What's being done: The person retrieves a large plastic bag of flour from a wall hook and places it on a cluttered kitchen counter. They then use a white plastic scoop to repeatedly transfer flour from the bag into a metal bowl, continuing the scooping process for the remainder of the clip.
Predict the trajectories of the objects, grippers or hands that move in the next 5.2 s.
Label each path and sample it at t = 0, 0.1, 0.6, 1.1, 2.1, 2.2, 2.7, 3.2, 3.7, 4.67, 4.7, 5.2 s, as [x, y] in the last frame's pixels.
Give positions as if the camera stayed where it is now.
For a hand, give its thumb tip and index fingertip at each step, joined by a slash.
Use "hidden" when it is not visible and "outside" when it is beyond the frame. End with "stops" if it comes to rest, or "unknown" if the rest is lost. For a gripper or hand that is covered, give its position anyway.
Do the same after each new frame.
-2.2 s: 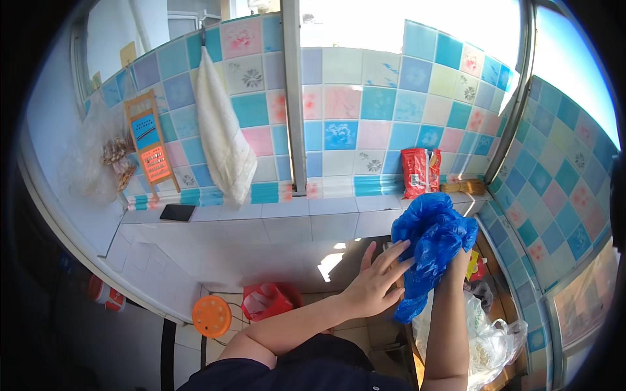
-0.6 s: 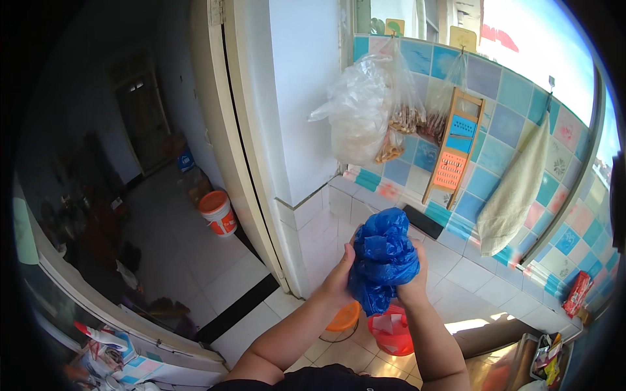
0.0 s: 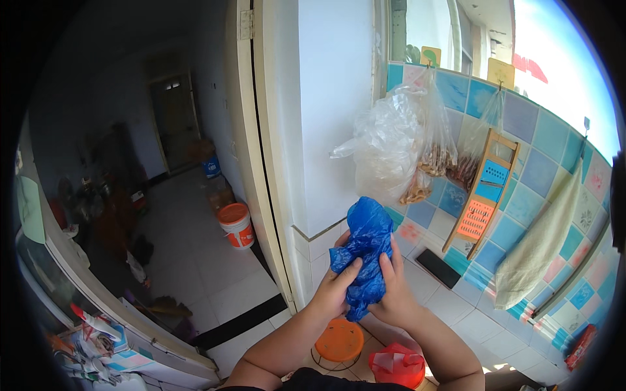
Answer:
crumpled blue plastic bag: [365, 256] [363, 248] [327, 159] [410, 115] [390, 143] [385, 135] [368, 134] [386, 162] [374, 169] [370, 131] stops
clear bag stuffed with plastic bags: [387, 149] [387, 149] [401, 144] [390, 155] [392, 151] [389, 150] [389, 142] [394, 155] [395, 160] [390, 135] [390, 135] [385, 144]
left hand: [361, 262]/[355, 231] [359, 264]/[354, 229] [315, 165]/[304, 137] [396, 109]/[397, 96] [373, 156]/[375, 150] [368, 151]/[372, 145] [363, 149]/[371, 143] [388, 140]/[393, 138] [397, 142]/[404, 141] [400, 157]/[406, 130] [403, 163]/[408, 137] [400, 167]/[401, 140]
right hand: [362, 299]/[380, 248] [363, 290]/[373, 226] [403, 151]/[405, 136] [398, 166]/[402, 155] [399, 170]/[398, 148] [394, 156]/[393, 136] [381, 157]/[382, 155] [392, 157]/[390, 151] [401, 147]/[404, 136] [416, 109]/[414, 107] [418, 108]/[415, 105] [404, 137]/[408, 123]

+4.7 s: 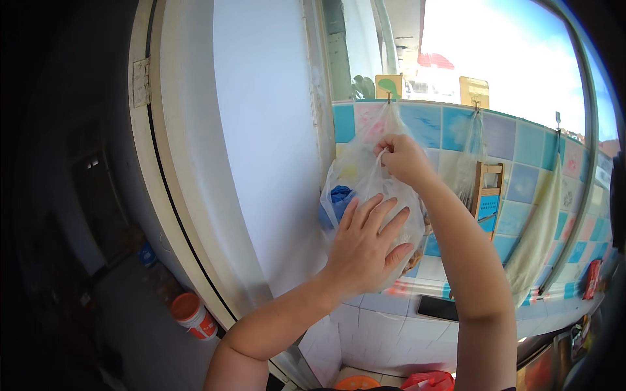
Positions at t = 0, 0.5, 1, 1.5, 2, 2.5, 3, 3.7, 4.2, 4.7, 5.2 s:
clear bag stuffed with plastic bags: [373, 209] [363, 219] [383, 225] [383, 225] hidden hidden hidden hidden hidden hidden hidden
left hand: [401, 243]/[401, 207] [382, 236]/[374, 202] [409, 352]/[416, 346] unknown
right hand: [387, 156]/[381, 153] [382, 201]/[380, 180] [498, 339]/[502, 326] unknown

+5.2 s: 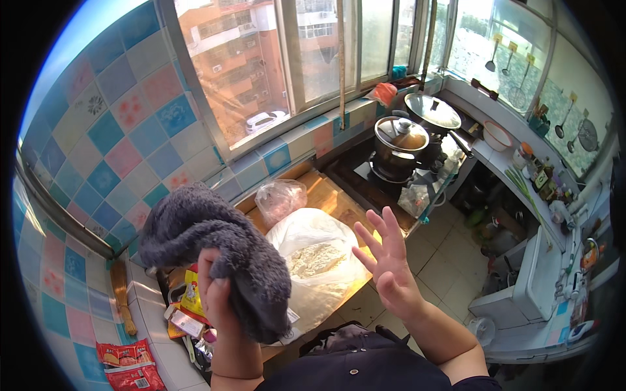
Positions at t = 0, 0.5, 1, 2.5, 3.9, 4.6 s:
dark grey fluffy cloth: [223, 249] [519, 333] [545, 381] hidden hidden hidden
left hand: [222, 276]/[230, 250] [524, 316]/[527, 325] [548, 371]/[546, 378] unknown
right hand: [391, 278]/[387, 207] [539, 346]/[538, 334] [555, 372]/[552, 378] unknown

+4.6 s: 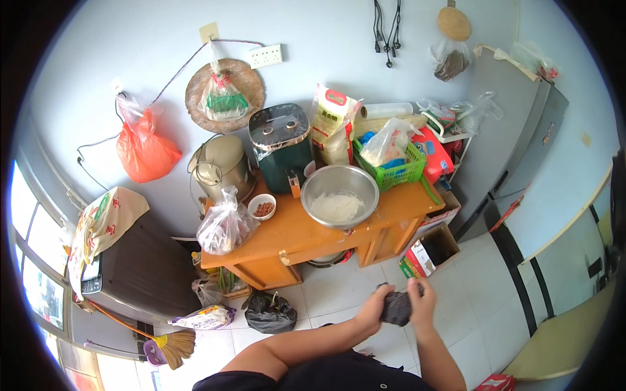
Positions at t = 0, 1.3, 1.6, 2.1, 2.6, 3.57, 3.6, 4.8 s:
dark grey fluffy cloth: [396, 308] [402, 133] [401, 142] [408, 127] [373, 104] [360, 99] [360, 99] [364, 83]
left hand: [389, 285]/[394, 292] [375, 160]/[356, 159] [382, 165]/[370, 166] [384, 153]/[369, 159] [346, 129]/[346, 129] [337, 132]/[339, 128] stops
right hand: [410, 280]/[410, 287] [382, 165]/[382, 169] [388, 164]/[387, 160] [397, 160]/[397, 157] [358, 138]/[354, 137] [353, 136]/[351, 127] [353, 135]/[351, 126] [350, 122]/[348, 117]

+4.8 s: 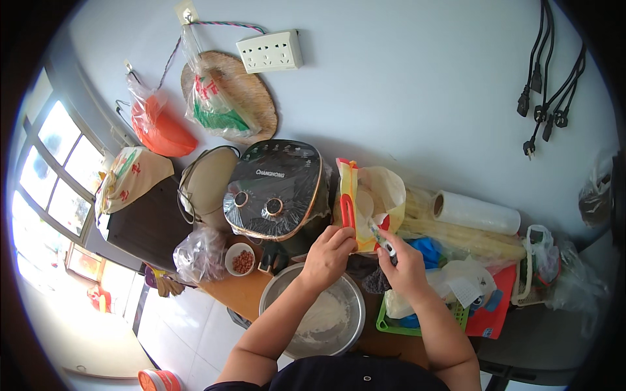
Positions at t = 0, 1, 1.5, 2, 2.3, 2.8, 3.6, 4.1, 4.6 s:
dark grey fluffy cloth: [377, 280] [377, 280] [377, 280] [377, 280] [377, 280] [377, 280] [337, 371] [361, 375] outside
white plastic scoop with floral handle: [374, 227] [392, 221] [402, 223] [424, 242] [344, 292] [324, 310] [319, 308] [301, 325] [260, 358]
steel mixing bowl: [313, 312] [313, 312] [313, 312] [313, 312] [313, 312] [313, 312] [318, 304] [301, 323] [257, 356]
left hand: [348, 252]/[352, 247] [373, 234]/[356, 199] [382, 236]/[373, 207] [344, 275]/[349, 269] [345, 309]/[363, 294] [322, 314]/[329, 316] [283, 313]/[280, 308] [266, 348]/[267, 349] [236, 387]/[241, 387]
right hand: [376, 249]/[382, 235] [414, 264]/[418, 244] [423, 269]/[426, 251] [448, 323]/[458, 301] [381, 352]/[381, 334] [394, 323]/[391, 315] [360, 327]/[377, 320] [341, 336]/[345, 327] [300, 366]/[303, 365]

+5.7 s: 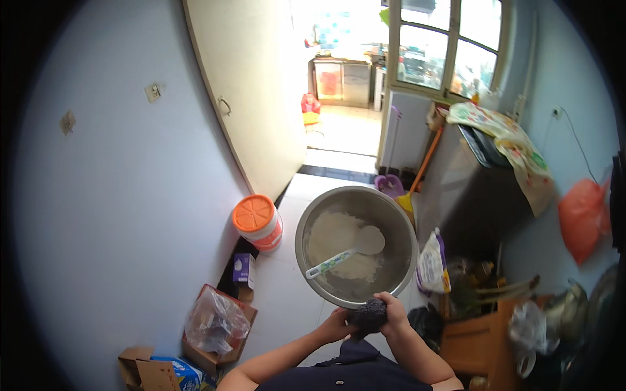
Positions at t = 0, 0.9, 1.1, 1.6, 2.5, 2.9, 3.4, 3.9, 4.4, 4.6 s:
dark grey fluffy cloth: [367, 317] [323, 112] [332, 105] [335, 83] [360, 67] [366, 65] [366, 59] stops
white plastic scoop with floral handle: [347, 253] [338, 104] [347, 101] [343, 84] [364, 69] [371, 66] [373, 62] [373, 61] [367, 62] [365, 62]
steel mixing bowl: [356, 246] [339, 96] [347, 93] [344, 77] [365, 64] [371, 61] [372, 57] [372, 57] [367, 58] [365, 58]
left hand: [356, 329]/[359, 315] [317, 102]/[321, 104] [318, 104]/[320, 105] [324, 73]/[330, 77] [353, 63]/[354, 67] [349, 59]/[350, 60] [347, 56]/[344, 52] [344, 51]/[345, 51] [337, 45]/[337, 46] [337, 44]/[337, 46]
right hand: [376, 295]/[372, 299] [347, 113]/[344, 114] [355, 109]/[354, 110] [353, 86]/[353, 88] [371, 68]/[372, 71] [376, 65]/[374, 67] [377, 60]/[377, 61] [376, 58]/[376, 59] [372, 59]/[372, 60] [371, 59]/[371, 60]

